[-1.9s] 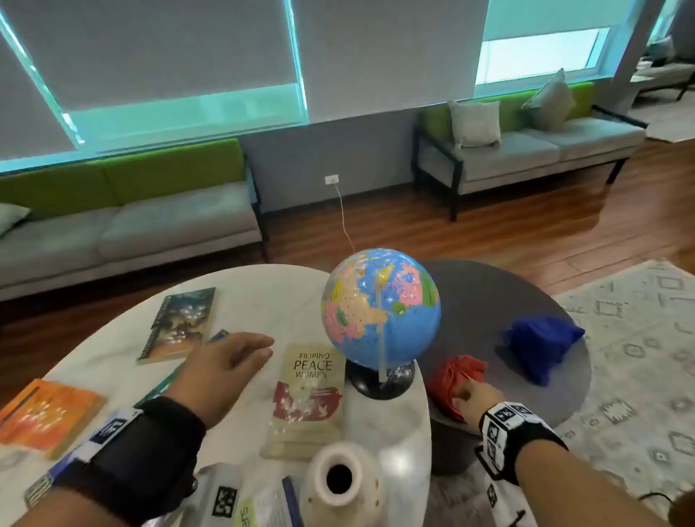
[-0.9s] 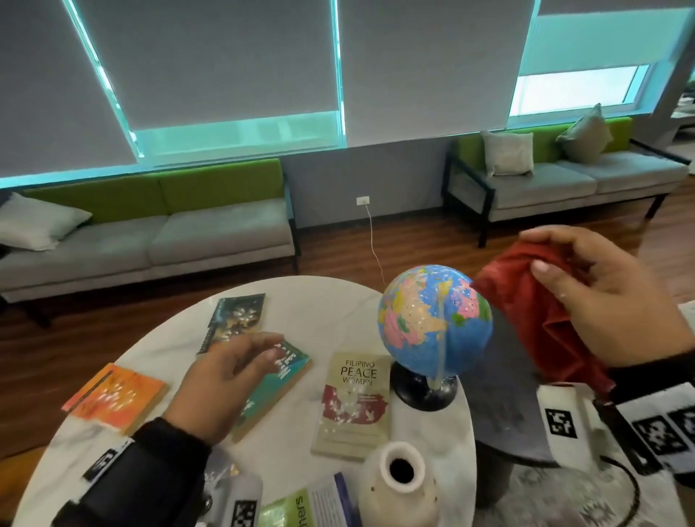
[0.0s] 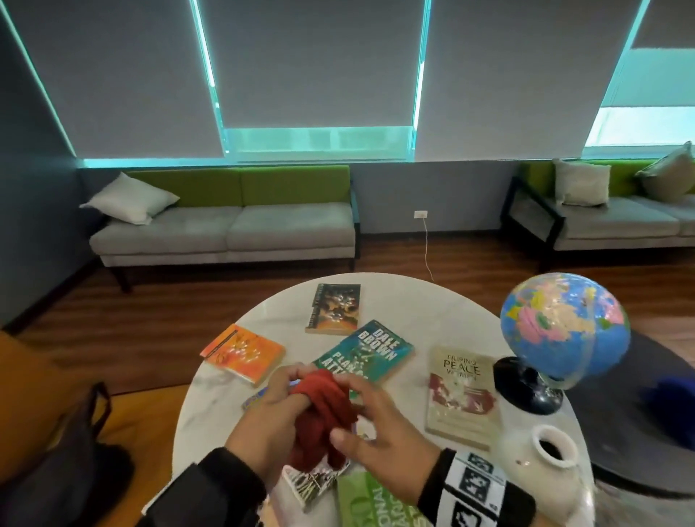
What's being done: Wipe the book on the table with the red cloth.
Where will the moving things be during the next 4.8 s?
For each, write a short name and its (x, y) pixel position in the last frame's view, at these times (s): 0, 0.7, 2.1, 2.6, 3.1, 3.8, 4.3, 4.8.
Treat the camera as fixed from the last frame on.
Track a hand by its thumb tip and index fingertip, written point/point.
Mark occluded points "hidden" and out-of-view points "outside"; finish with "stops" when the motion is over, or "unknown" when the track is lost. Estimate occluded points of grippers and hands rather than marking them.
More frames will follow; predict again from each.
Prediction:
red cloth: (320, 418) (395, 364) (391, 362) (385, 365) (400, 360) (399, 356) (391, 351) (367, 338)
left hand: (313, 396)/(320, 376) (333, 376)/(332, 365) (335, 388)/(334, 393) (335, 386)/(335, 390) (338, 384)/(334, 373) (334, 386)/(334, 365) stops
right hand: (323, 438)/(328, 377) (393, 352)/(390, 339) (379, 342)/(385, 345) (369, 344)/(380, 349) (390, 341)/(392, 339) (394, 338)/(392, 333) (382, 339)/(383, 336) (364, 327)/(372, 334)

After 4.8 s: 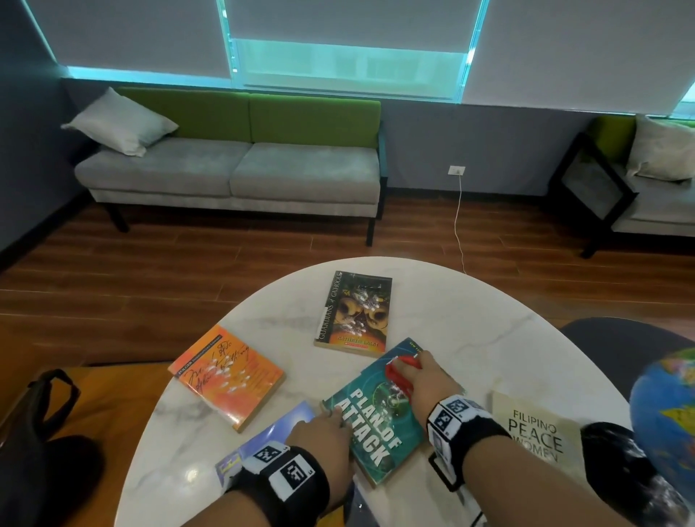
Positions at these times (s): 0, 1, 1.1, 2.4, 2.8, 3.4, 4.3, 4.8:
red cloth: (402, 375) (399, 401) (417, 392) hidden (397, 405) (398, 408) (400, 446) (393, 401)
left hand: (344, 454)/(348, 417) (345, 454)/(350, 415) (348, 455)/(351, 414) (351, 459)/(350, 411) (351, 459)/(352, 413) (350, 461)/(354, 412) (346, 454)/(347, 416) (323, 453)/(338, 408)
right hand: (398, 360)/(409, 369) (384, 386)/(398, 390) (403, 378)/(415, 382) unknown

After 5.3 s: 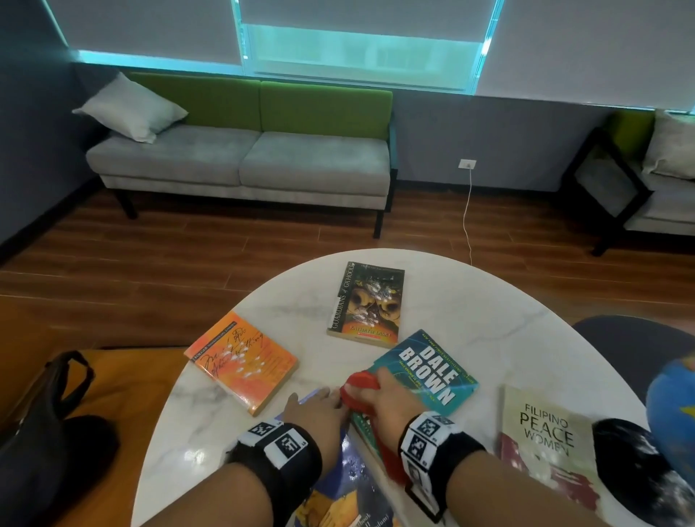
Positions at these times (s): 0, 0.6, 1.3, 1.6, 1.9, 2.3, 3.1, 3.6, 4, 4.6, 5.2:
red cloth: (364, 400) (429, 364) (454, 396) (467, 413) (392, 461) (383, 452) (384, 400) (448, 387) (406, 448) (447, 496) (487, 436)
teal Dale Brown paperback: (410, 391) (410, 391) (410, 391) (410, 391) (410, 391) (410, 391) (410, 391) (410, 391) (410, 391) (407, 398) (452, 358)
left hand: (336, 433)/(353, 395) (331, 437)/(352, 393) (354, 433)/(354, 396) (353, 438)/(353, 396) (352, 436)/(352, 395) (350, 436)/(352, 394) (333, 438)/(351, 394) (327, 436)/(349, 394) (336, 429)/(350, 395) (345, 402)/(346, 385) (414, 389)/(412, 380)
right hand: (347, 384)/(364, 388) (420, 336)/(428, 338) (447, 377)/(453, 378) (455, 383)/(461, 384) (378, 448)/(384, 443) (364, 444)/(376, 439) (371, 381)/(382, 384) (451, 372)/(450, 348) (382, 472)/(394, 445) (434, 469)/(429, 440) (475, 409)/(473, 384)

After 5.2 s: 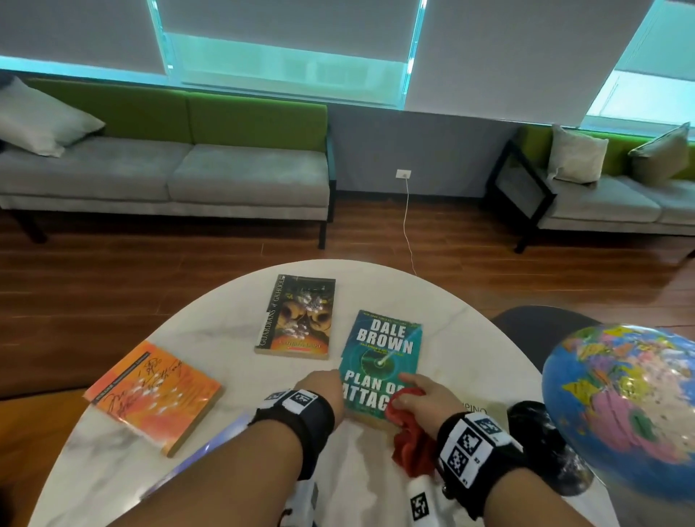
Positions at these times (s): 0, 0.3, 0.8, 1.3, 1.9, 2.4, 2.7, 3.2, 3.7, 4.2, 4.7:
red cloth: (410, 437) (404, 462) (404, 451) (402, 455) (410, 468) (409, 470) (409, 468) (342, 429) (321, 417) (328, 450) (284, 512)
teal Dale Brown paperback: (378, 364) (385, 361) (380, 358) (378, 357) (376, 361) (376, 362) (371, 372) (288, 370) (250, 358) (168, 430) (168, 430)
dark Guardians of Ga'Hoole paperback: (298, 315) (298, 315) (301, 316) (296, 324) (294, 336) (297, 332) (290, 356) (183, 403) (180, 429) (209, 430) (235, 448)
left hand: (343, 400)/(343, 390) (340, 406)/(354, 367) (306, 365)/(280, 330) (292, 389)/(287, 353) (293, 375)/(248, 379) (274, 363)/(270, 374) (252, 390)/(257, 400) (127, 468)/(142, 472) (119, 492)/(134, 493) (150, 512)/(163, 491) outside/(202, 489)
right hand: (398, 412)/(397, 387) (392, 436)/(387, 395) (391, 428)/(388, 382) (395, 429)/(387, 382) (401, 429)/(389, 391) (401, 434)/(389, 391) (401, 436)/(387, 391) (341, 418)/(322, 377) (317, 401)/(303, 363) (329, 399)/(330, 400) outside/(255, 476)

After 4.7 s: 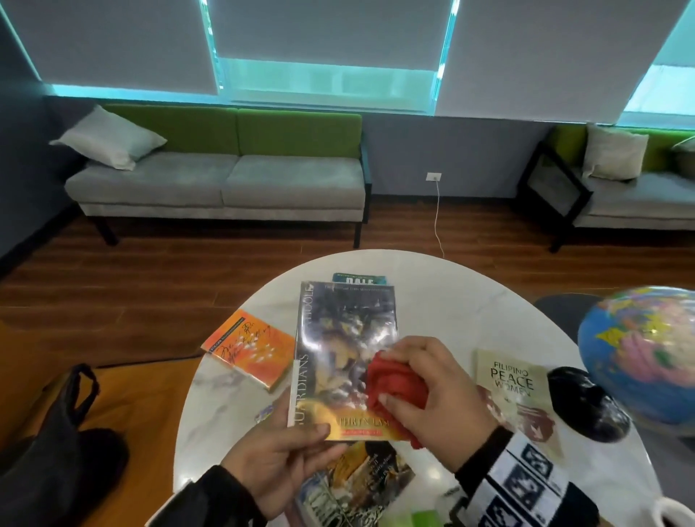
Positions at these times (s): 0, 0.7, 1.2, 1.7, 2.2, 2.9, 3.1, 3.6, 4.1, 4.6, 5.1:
red cloth: (393, 389) (385, 396) (353, 395) (345, 394) (362, 370) (355, 371) (351, 391) (387, 365) (378, 363) (369, 356) (375, 355)
dark Guardians of Ga'Hoole paperback: (345, 361) (348, 379) (343, 353) (341, 354) (340, 357) (345, 356) (349, 350) (326, 357) (332, 368) (343, 376) (350, 385)
left hand: (332, 447)/(331, 380) (334, 456)/(339, 391) (331, 424)/(332, 372) (328, 414)/(332, 366) (332, 412)/(333, 369) (347, 436)/(342, 369) (351, 438)/(338, 364) (340, 392)/(320, 345) (348, 425)/(328, 359) (353, 440)/(342, 370) (354, 440)/(348, 375)
right hand: (379, 403)/(374, 364) (373, 392)/(358, 377) (349, 402)/(332, 381) (340, 397)/(326, 377) (355, 380)/(341, 363) (348, 379)/(334, 362) (344, 397)/(328, 376) (377, 360)/(365, 339) (370, 353)/(358, 331) (361, 352)/(349, 328) (369, 352)/(353, 333)

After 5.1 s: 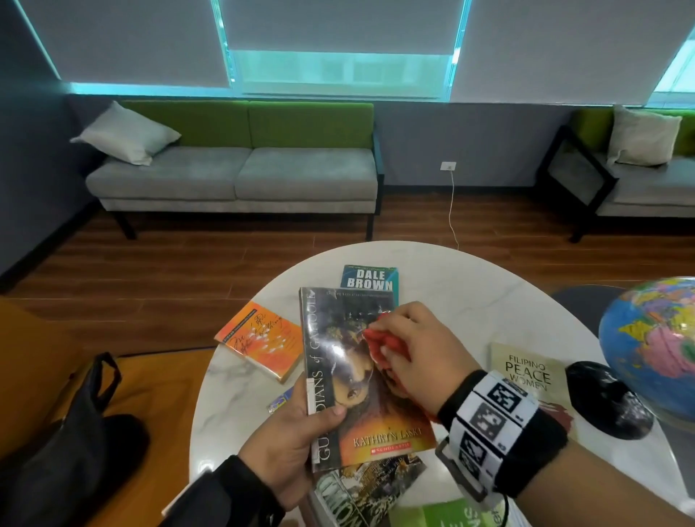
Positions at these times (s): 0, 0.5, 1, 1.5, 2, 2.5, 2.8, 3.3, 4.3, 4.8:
red cloth: (384, 348) (351, 352) (358, 390) (362, 354) (369, 339) (352, 353) (338, 355) (352, 370) (360, 368) (352, 372)
dark Guardians of Ga'Hoole paperback: (358, 377) (344, 358) (334, 352) (341, 358) (329, 369) (335, 385) (337, 394) (339, 387) (346, 396) (334, 379)
left hand: (361, 433)/(357, 367) (346, 431)/(353, 366) (335, 431)/(344, 359) (333, 442)/(346, 358) (348, 405)/(350, 370) (347, 418)/(358, 384) (349, 426)/(362, 384) (339, 435)/(351, 370) (337, 441)/(338, 346) (329, 428)/(325, 336)
right hand: (378, 344)/(362, 326) (342, 370)/(331, 314) (356, 386)/(325, 351) (368, 364)/(335, 337) (365, 341)/(339, 301) (352, 344)/(317, 310) (341, 366)/(300, 333) (355, 370)/(316, 345) (352, 365)/(320, 333) (346, 375)/(317, 348)

